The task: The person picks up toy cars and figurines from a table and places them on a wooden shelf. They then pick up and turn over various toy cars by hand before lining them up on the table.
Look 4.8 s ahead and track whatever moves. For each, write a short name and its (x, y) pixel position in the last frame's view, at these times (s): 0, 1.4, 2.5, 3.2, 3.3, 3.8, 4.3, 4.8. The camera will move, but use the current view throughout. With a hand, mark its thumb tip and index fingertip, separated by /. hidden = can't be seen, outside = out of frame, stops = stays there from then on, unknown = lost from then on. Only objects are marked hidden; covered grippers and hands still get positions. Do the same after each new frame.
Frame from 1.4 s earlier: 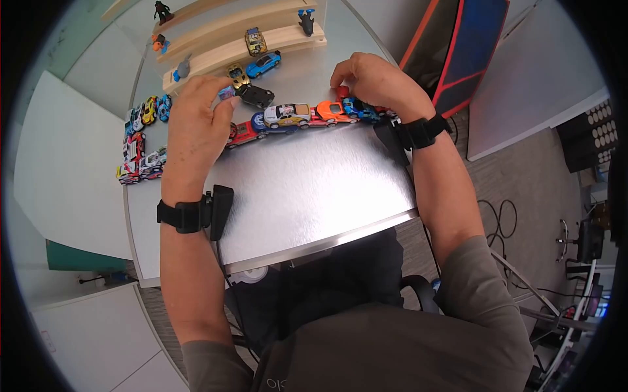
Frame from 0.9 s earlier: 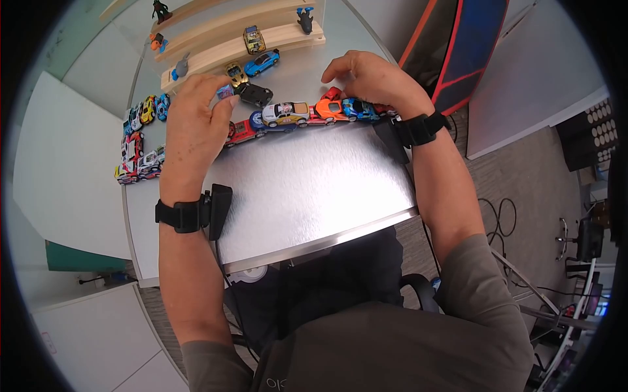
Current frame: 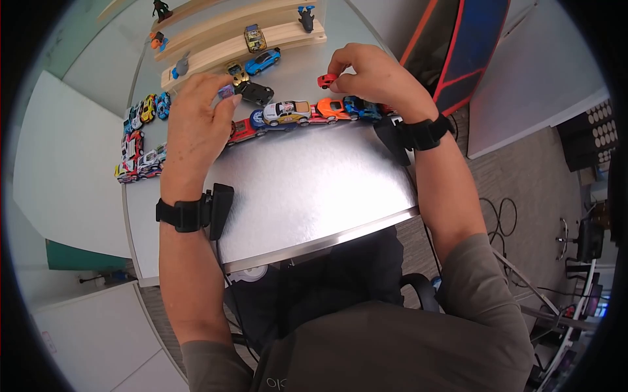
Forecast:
small red toy car: (327, 80) (324, 104) (328, 103) (328, 103) (328, 103) hidden hidden hidden
green camouflage toy car: (255, 93) (255, 93) (257, 93) (234, 35) (212, 19) (276, 75) (261, 88) (264, 110)
left hand: (231, 97)/(228, 80) (231, 98)/(228, 80) (238, 104)/(250, 79) (230, 54)/(235, 27) (230, 47)/(226, 18) (295, 90)/(274, 53) (278, 100)/(258, 60) (258, 127)/(256, 95)
right hand: (336, 87)/(337, 77) (329, 99)/(329, 86) (330, 64)/(333, 64) (328, 66)/(330, 65) (327, 64)/(329, 63) (300, 97)/(297, 73) (292, 106)/(283, 80) (288, 119)/(281, 93)

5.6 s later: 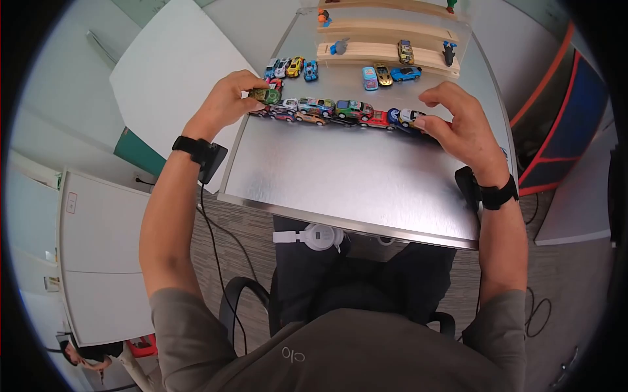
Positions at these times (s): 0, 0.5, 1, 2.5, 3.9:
left hand: (257, 105)/(266, 88) (258, 107)/(269, 92) (259, 110)/(271, 88) (265, 92)/(260, 82) (287, 99)/(299, 85)

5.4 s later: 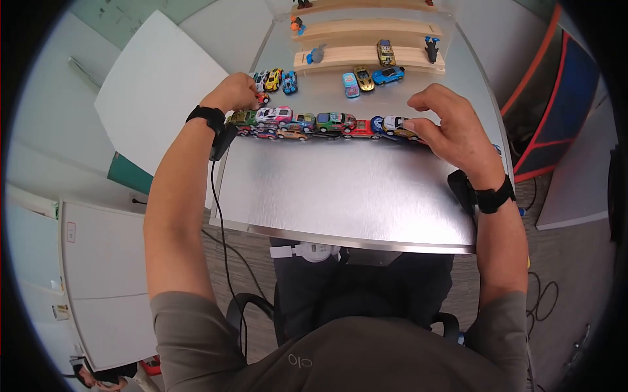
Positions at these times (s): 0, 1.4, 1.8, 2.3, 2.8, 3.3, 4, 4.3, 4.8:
red and white toy van: (261, 98) (319, 114) (313, 114) stops
blue toy race car with decals: (289, 82) (289, 82) (289, 82) (291, 84) (292, 89) (291, 88) (319, 72) (369, 110) (367, 118)
left hand: (253, 107)/(251, 98) (302, 116)/(317, 104) (283, 82)/(283, 71) (281, 89)/(287, 76) (285, 98)/(288, 92) (279, 99)/(275, 89) (297, 85)/(289, 74) (342, 116)/(344, 103) (343, 117)/(349, 111)

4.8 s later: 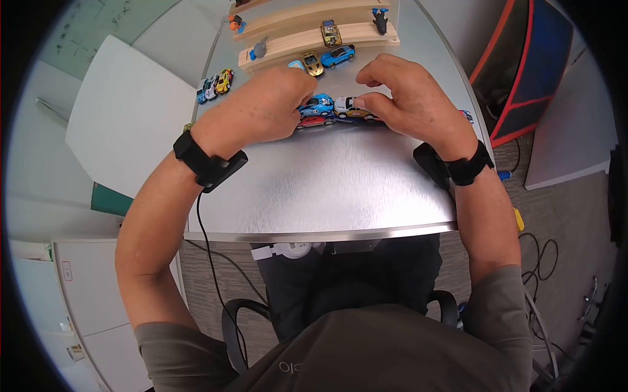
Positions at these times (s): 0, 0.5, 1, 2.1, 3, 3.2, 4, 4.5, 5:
teal and white toy car: (202, 92) (203, 91) (203, 90) hidden (200, 97) (199, 97) (200, 99) (188, 100) (198, 118)
white and dark blue toy car: (211, 87) (211, 87) (211, 87) (205, 102) (206, 106) (206, 106) (206, 106) (206, 106) hidden
left hand: (289, 108)/(293, 102) (279, 104)/(277, 89) (200, 95)/(203, 81) (206, 110)/(215, 93) (196, 108)/(207, 87) (199, 105)/(205, 91) (197, 110)/(200, 87) (182, 112)/(191, 83) (191, 124)/(210, 99)

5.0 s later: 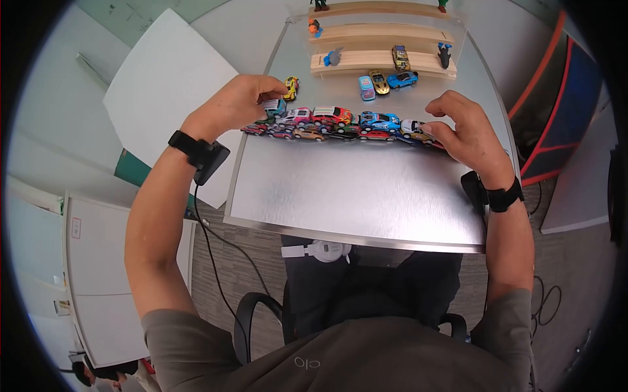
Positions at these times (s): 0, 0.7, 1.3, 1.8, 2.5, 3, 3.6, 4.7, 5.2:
white and dark blue toy car: hidden hidden (270, 99) (265, 88) (308, 84) (312, 105) stops
yellow toy race car: (290, 88) (290, 88) (290, 88) (290, 88) (290, 88) (290, 88) (290, 88) (284, 81) (284, 45)
left hand: (261, 111)/(284, 92) (262, 113)/(283, 89) (277, 95)/(273, 101) (270, 91)/(273, 89) (290, 97)/(297, 74) (296, 116)/(307, 92) (293, 101)/(300, 79) (286, 92)/(290, 86) (275, 51)/(283, 38)

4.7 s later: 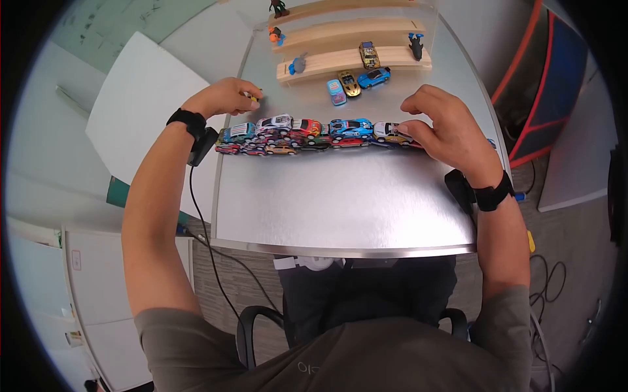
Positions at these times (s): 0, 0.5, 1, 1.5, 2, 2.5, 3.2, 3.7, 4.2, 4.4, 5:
yellow toy race car: (251, 96) (238, 65) (388, 132) (396, 120) (326, 90) (244, 116) (248, 124) stops
left hand: (255, 107)/(258, 99) (230, 72)/(238, 55) (378, 157)/(392, 129) (387, 122)/(381, 112) (316, 105)/(323, 79) (234, 129)/(242, 107) (239, 134)/(248, 115) (236, 122)/(236, 96) outside (453, 324)/(463, 331) (457, 221)/(454, 212)
right hand: (405, 125)/(411, 111) (404, 125)/(409, 107) (403, 137)/(395, 113) (404, 126)/(408, 113) (401, 128)/(404, 99) (400, 127)/(401, 104) (400, 127)/(402, 107) (401, 127)/(402, 107) (402, 125)/(404, 106) (404, 123)/(406, 105) (414, 107)/(414, 93)

